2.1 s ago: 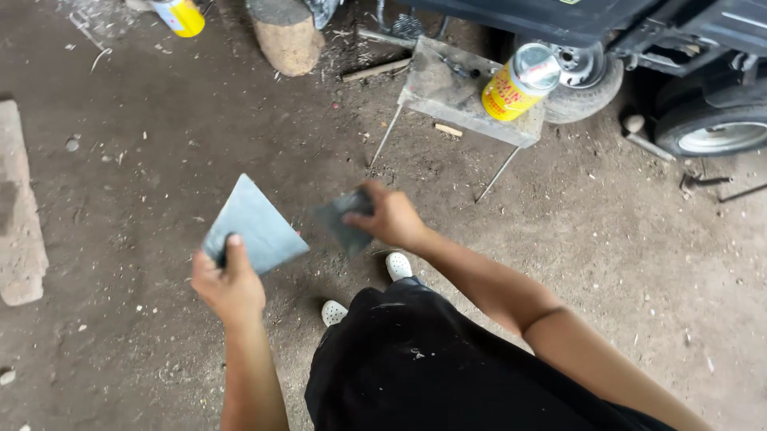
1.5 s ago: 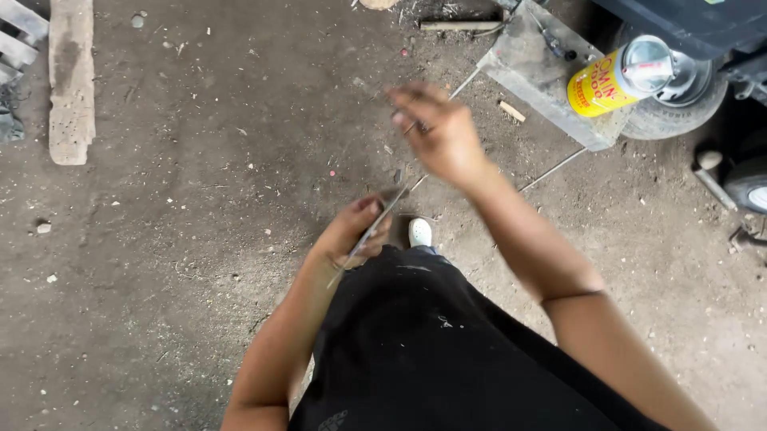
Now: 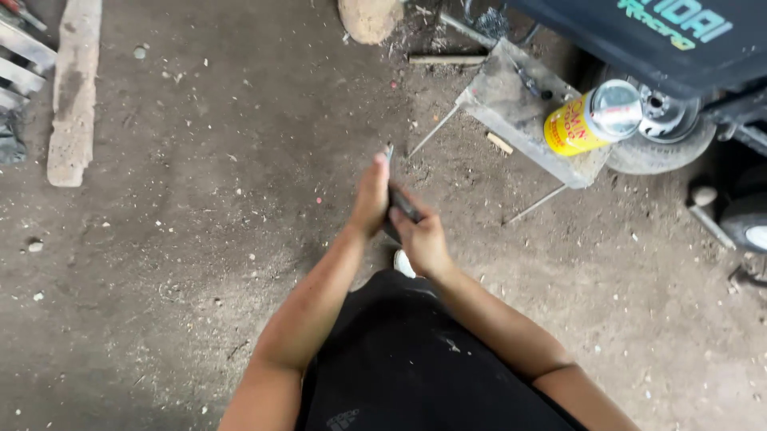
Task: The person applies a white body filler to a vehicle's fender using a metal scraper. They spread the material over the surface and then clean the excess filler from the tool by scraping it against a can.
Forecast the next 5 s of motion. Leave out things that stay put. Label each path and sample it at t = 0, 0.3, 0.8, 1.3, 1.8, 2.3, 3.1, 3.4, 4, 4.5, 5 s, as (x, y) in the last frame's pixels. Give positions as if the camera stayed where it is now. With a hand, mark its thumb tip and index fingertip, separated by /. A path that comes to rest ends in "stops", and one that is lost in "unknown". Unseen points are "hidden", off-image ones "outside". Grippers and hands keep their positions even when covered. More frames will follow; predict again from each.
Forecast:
blue-gray metal scraper: (388, 165) (378, 160) (382, 221) (321, 168) (366, 231) (415, 182) (317, 203) (320, 174) (327, 175) (315, 171) (320, 193)
dull gray metal scraper: (403, 206) (394, 199) (425, 143) (365, 221) (362, 253) (392, 229) (367, 201) (321, 239) (330, 209) (324, 216) (335, 183)
left hand: (380, 161)/(402, 168) (382, 159)/(386, 169) (377, 229)/(387, 210) (322, 189)/(321, 180) (336, 198)/(337, 177) (340, 207)/(340, 208) (315, 217)/(323, 163) (282, 166)/(335, 145) (309, 183)/(345, 191) (291, 169)/(326, 158) (293, 177)/(323, 159)
right hand: (401, 209)/(398, 182) (396, 191)/(389, 174) (434, 138)/(438, 126) (372, 202)/(371, 188) (370, 233)/(374, 225) (422, 190)/(412, 184) (365, 202)/(357, 186) (326, 242)/(320, 205) (333, 209)/(335, 203) (329, 221)/(329, 193) (322, 211)/(321, 200)

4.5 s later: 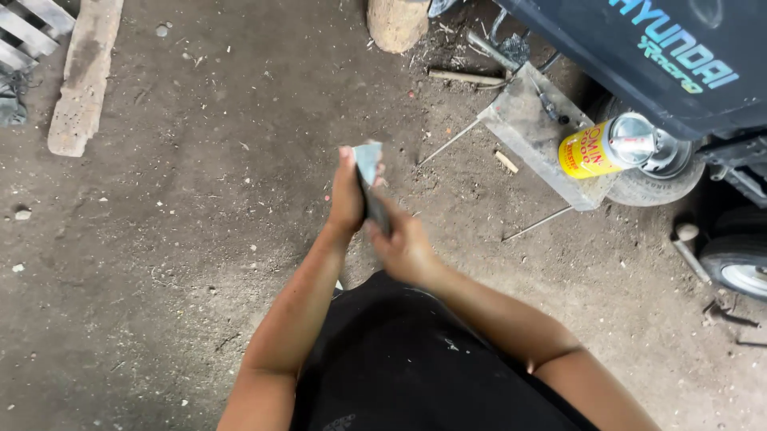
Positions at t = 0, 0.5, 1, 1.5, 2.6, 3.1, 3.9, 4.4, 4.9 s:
blue-gray metal scraper: (368, 159) (378, 179) (392, 182) (389, 207) (328, 179) (340, 180) (332, 199) (310, 184) (349, 202)
dull gray metal scraper: (375, 204) (400, 170) (423, 150) (428, 166) (351, 164) (366, 172) (372, 160) (364, 215) (353, 228)
left hand: (347, 154)/(378, 149) (358, 161)/(383, 147) (389, 179)/(392, 170) (374, 187)/(383, 180) (290, 171)/(336, 150) (337, 190)/(342, 153) (338, 205)/(345, 186) (324, 193)/(321, 175) (335, 205)/(332, 202)
right hand: (381, 209)/(382, 182) (385, 196)/(382, 186) (421, 172)/(418, 166) (422, 200)/(414, 190) (350, 197)/(350, 167) (362, 192)/(358, 193) (386, 169)/(397, 131) (378, 199)/(372, 180) (359, 213)/(355, 202)

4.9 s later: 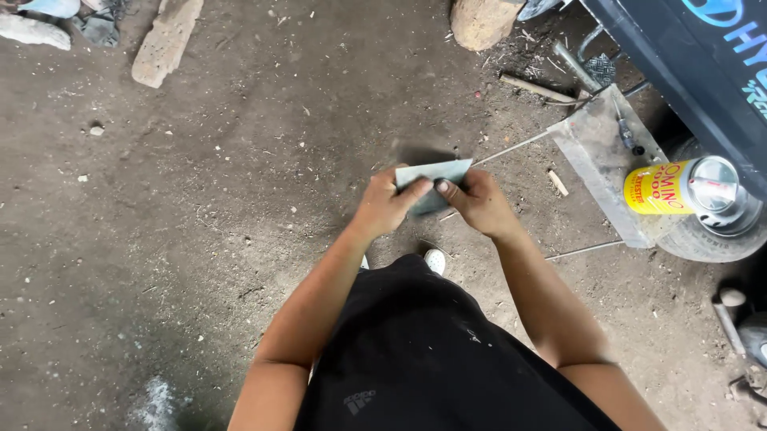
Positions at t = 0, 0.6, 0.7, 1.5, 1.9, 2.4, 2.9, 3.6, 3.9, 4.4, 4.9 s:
blue-gray metal scraper: (431, 177) (429, 230) (430, 230) (441, 214) (400, 265) (421, 270) (467, 262) (564, 251) (572, 227) (542, 219) (549, 228)
dull gray metal scraper: (429, 204) (437, 245) (438, 247) hidden hidden hidden hidden hidden hidden hidden hidden
left hand: (419, 177)/(413, 175) (435, 207)/(436, 192) (435, 207)/(434, 193) (372, 227)/(370, 223) (358, 241)/(348, 248) (391, 274)/(383, 271) (428, 287)/(410, 280) (516, 284)/(499, 284) (536, 263)/(509, 263) (549, 197)/(535, 205) (546, 235)/(528, 240)
right hand: (439, 190)/(436, 179) (425, 219)/(424, 212) (426, 221)/(424, 212) (448, 205)/(455, 214) (409, 263)/(417, 266) (426, 266)/(425, 270) (477, 258)/(475, 263) (573, 245)/(566, 250) (579, 220)/(579, 237) (552, 215)/(552, 228) (559, 222)/(557, 228)

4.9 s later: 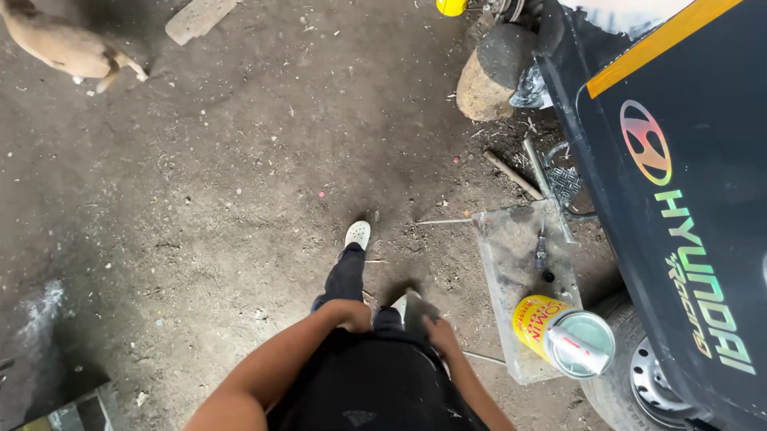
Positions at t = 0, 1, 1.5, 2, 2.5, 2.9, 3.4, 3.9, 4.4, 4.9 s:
blue-gray metal scraper: (417, 314) (417, 234) (363, 263) (429, 265) (266, 298) (306, 307) (297, 292) (301, 287) (320, 317) (324, 296)
dull gray metal scraper: hidden (399, 234) (343, 262) (408, 258) (368, 341) (329, 358) (328, 340) (321, 335) (386, 257) (324, 323)
left hand: (382, 315)/(370, 312) (397, 330)/(420, 307) (334, 291)/(335, 256) (350, 363)/(370, 307) (197, 332)/(274, 243) (279, 345)/(317, 264) (293, 329)/(309, 261) (282, 317)/(309, 258) (260, 298)/(333, 277) (280, 289)/(334, 260)
right hand: (426, 312)/(428, 318) (437, 245)/(416, 236) (383, 287)/(364, 261) (438, 290)/(424, 275) (385, 349)/(381, 320) (329, 372)/(332, 352) (318, 340)/(322, 318) (318, 330)/(319, 314) (375, 274)/(376, 268) (309, 342)/(312, 313)

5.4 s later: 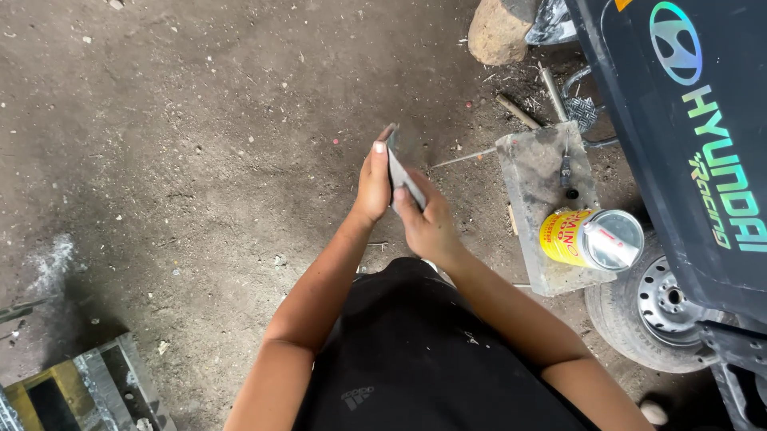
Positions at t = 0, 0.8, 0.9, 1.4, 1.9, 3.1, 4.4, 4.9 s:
blue-gray metal scraper: (393, 144) (428, 161) (415, 156) (422, 161) (430, 170) (430, 183) (430, 183) (412, 149)
dull gray metal scraper: (405, 181) (447, 156) (432, 177) (435, 189) (455, 163) (484, 134) (512, 127) (451, 181)
left hand: (378, 146)/(400, 132) (407, 170)/(420, 138) (394, 154)/(413, 130) (418, 172)/(419, 138) (429, 183)/(432, 152) (407, 160)/(416, 159) (420, 206)/(435, 169) (404, 176)/(417, 141)
right hand: (404, 182)/(400, 164) (435, 170)/(428, 164) (425, 183)/(418, 181) (426, 191)/(425, 181) (450, 172)/(446, 165) (475, 145)/(471, 146) (519, 135)/(541, 112) (449, 193)/(459, 158)

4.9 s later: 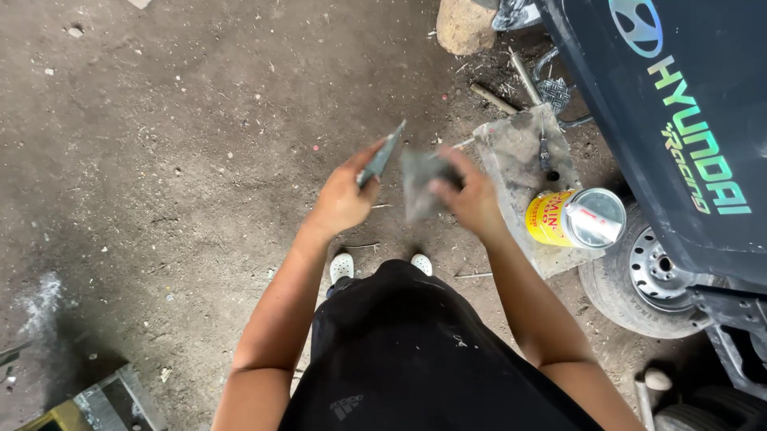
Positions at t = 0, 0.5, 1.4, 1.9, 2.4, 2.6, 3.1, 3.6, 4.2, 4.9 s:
blue-gray metal scraper: (381, 156) (395, 187) (425, 200) (432, 218) (485, 170) (471, 177) (481, 159) (439, 148) (445, 141) (430, 157)
dull gray metal scraper: (425, 182) (422, 175) (445, 234) (452, 250) (472, 215) (459, 221) (450, 199) (385, 172) (403, 148) (384, 179)
left hand: (377, 183)/(386, 147) (385, 199)/(393, 163) (383, 158)/(393, 150) (427, 203)/(414, 200) (397, 213)/(393, 205) (399, 203)/(400, 194) (399, 198)/(404, 186) (433, 187)/(438, 177) (470, 210)/(443, 170) (383, 153)/(376, 143)
right hand: (425, 194)/(431, 158) (435, 177)/(439, 163) (437, 202)/(432, 195) (441, 218)/(435, 213) (507, 170)/(500, 162) (492, 178)/(486, 171) (495, 170)/(484, 159) (461, 182)/(436, 170) (468, 161)/(427, 185) (455, 191)/(436, 188)

